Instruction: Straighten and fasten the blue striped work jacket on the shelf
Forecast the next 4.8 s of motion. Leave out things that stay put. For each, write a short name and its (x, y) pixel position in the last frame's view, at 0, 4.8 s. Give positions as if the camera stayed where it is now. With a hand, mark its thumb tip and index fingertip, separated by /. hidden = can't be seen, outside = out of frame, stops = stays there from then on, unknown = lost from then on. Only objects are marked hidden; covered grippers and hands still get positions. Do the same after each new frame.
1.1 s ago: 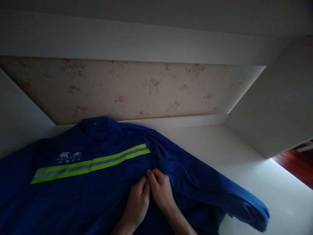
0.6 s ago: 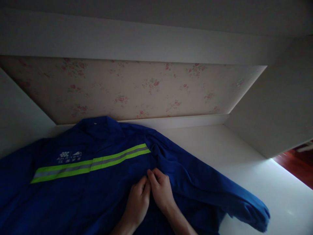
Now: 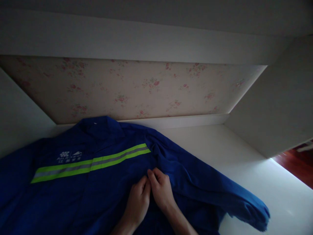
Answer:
blue work jacket with reflective stripe: (96, 186) (143, 229)
right hand: (149, 170)/(152, 183) outside

